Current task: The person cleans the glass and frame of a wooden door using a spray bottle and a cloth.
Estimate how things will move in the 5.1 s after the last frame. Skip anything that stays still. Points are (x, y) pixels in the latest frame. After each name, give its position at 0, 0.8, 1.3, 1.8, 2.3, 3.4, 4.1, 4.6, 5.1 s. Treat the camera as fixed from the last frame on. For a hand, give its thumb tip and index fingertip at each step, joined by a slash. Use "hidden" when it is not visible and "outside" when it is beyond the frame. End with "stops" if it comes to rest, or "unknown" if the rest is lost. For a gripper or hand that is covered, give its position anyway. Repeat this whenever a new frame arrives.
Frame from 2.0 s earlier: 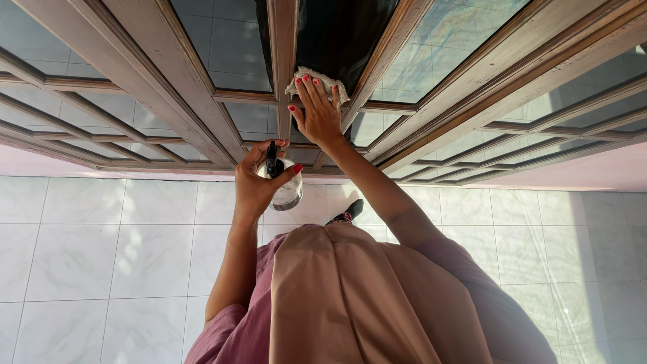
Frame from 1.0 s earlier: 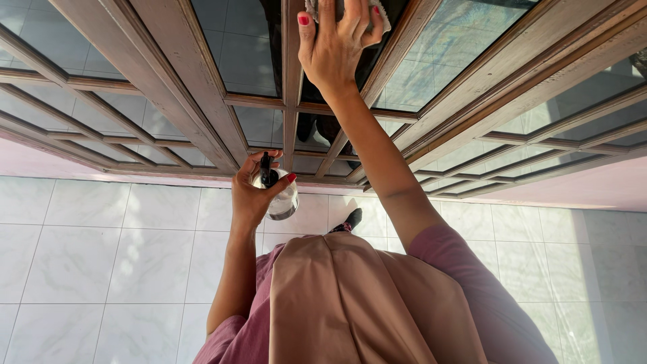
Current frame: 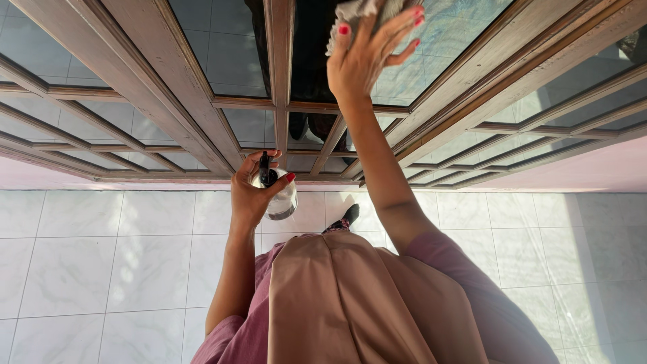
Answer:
beige cleaning cloth: (366, 18) (325, 29) outside (301, 4) (302, 101) (331, 111) (345, 103) (308, 102) (332, 100)
right hand: (346, 35)/(371, 4) (312, 52)/(330, 11) (322, 14)/outside (284, 35)/outside (286, 119)/(298, 90) (333, 103)/(332, 99) (354, 97)/(348, 97) (291, 119)/(302, 97) (310, 116)/(328, 101)

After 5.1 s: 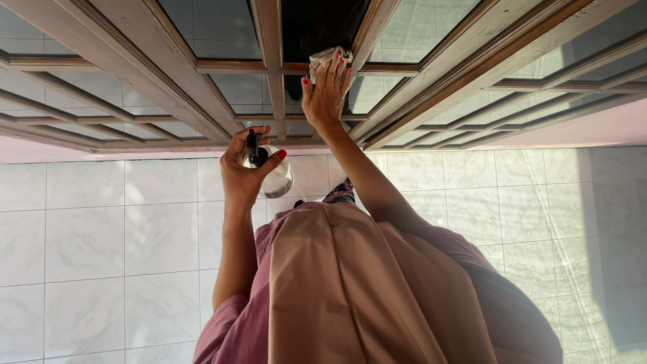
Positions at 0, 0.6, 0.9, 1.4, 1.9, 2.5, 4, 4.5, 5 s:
beige cleaning cloth: (330, 63) (331, 42) (308, 52) (334, 35) outside outside (336, 86) (395, 86) (406, 64)
right hand: (306, 82)/(326, 64) (309, 59)/(328, 30) (288, 72)/(304, 40) (306, 55)/(332, 31) (321, 28)/outside outside (325, 100)/(333, 82) (380, 94)/(404, 81) (385, 75)/(413, 56)

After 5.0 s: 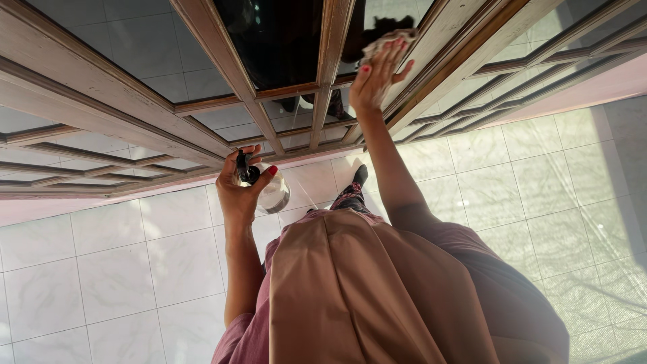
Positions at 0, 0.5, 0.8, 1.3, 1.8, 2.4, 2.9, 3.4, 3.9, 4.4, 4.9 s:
clear spray bottle with black nozzle: (266, 187) (265, 189) (264, 190) (265, 189) (265, 190) (264, 191) (266, 191) (269, 191) (264, 195) (221, 178) (220, 182)
beige cleaning cloth: (386, 49) (360, 38) (369, 47) (396, 11) outside (389, 27) (387, 45) (350, 81) (363, 20) outside (351, 23)
left hand: (275, 171)/(252, 149) (274, 172)/(253, 150) (273, 173)/(251, 150) (274, 173)/(253, 150) (273, 173)/(251, 151) (274, 175)/(252, 153) (275, 174)/(254, 152) (278, 175)/(257, 152) (271, 177)/(250, 157) (228, 157)/(198, 144) (224, 160)/(194, 148)
right hand: (367, 64)/(392, 39) (345, 62)/(359, 26) (350, 67)/(373, 33) (367, 44)/(395, 3) (370, 18)/outside outside (367, 61)/(386, 35) (334, 101)/(346, 77) (341, 45)/(352, 10) (328, 26)/outside (333, 41)/(343, 21)

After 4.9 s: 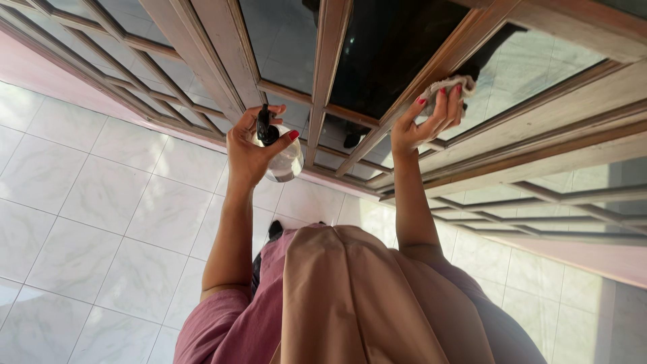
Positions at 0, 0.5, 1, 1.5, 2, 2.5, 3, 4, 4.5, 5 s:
clear spray bottle with black nozzle: (280, 151) (285, 168) (282, 167) (287, 169) (282, 169) stops
beige cleaning cloth: (446, 94) (388, 60) (364, 80) (380, 53) (376, 84) (410, 20) (455, 53) (411, 85) (410, 14) (476, 54)
left hand: (294, 136)/(279, 114) (305, 156)/(296, 130) (301, 158)/(293, 131) (305, 161)/(300, 135) (301, 161)/(295, 134) (300, 163)/(295, 136) (298, 161)/(293, 134) stops
right hand: (424, 100)/(440, 89) (378, 74)/(390, 59) (339, 95)/(356, 72) (355, 70)/(370, 43) (351, 86)/(370, 67) (399, 32)/(427, 6) (423, 55)/(471, 44) (394, 87)/(416, 69) (386, 29)/(406, 8) (456, 70)/(481, 49)

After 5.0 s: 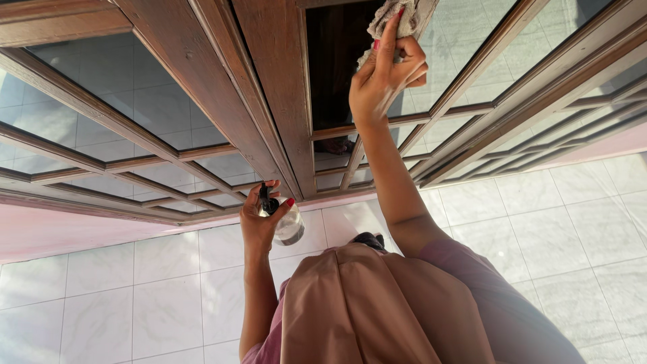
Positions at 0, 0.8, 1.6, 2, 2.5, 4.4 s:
beige cleaning cloth: (391, 25) (374, 45) (338, 36) (326, 97) (323, 141) (349, 84)
left hand: (292, 203)/(274, 181) (296, 204)/(278, 183) (293, 205)/(275, 185) (290, 205)/(271, 184) (297, 206)/(279, 186) (302, 215)/(284, 194)
right hand: (383, 47)/(393, 20) (370, 73)/(370, 42) (350, 51)/(334, 33) (328, 105)/(315, 96) (323, 150)/(315, 138) (367, 79)/(359, 75)

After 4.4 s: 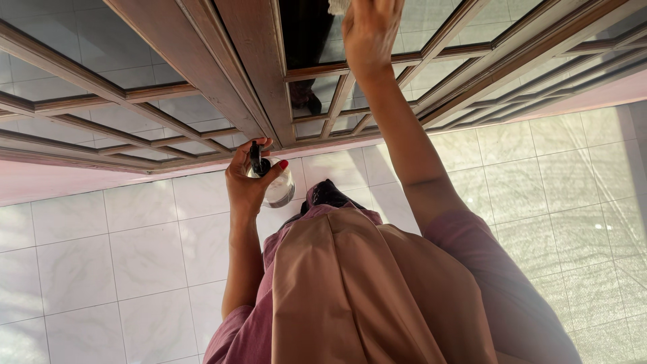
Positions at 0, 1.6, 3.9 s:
beige cleaning cloth: (340, 6) (310, 9) hidden
right hand: (361, 1)/outside (326, 3)/outside unknown

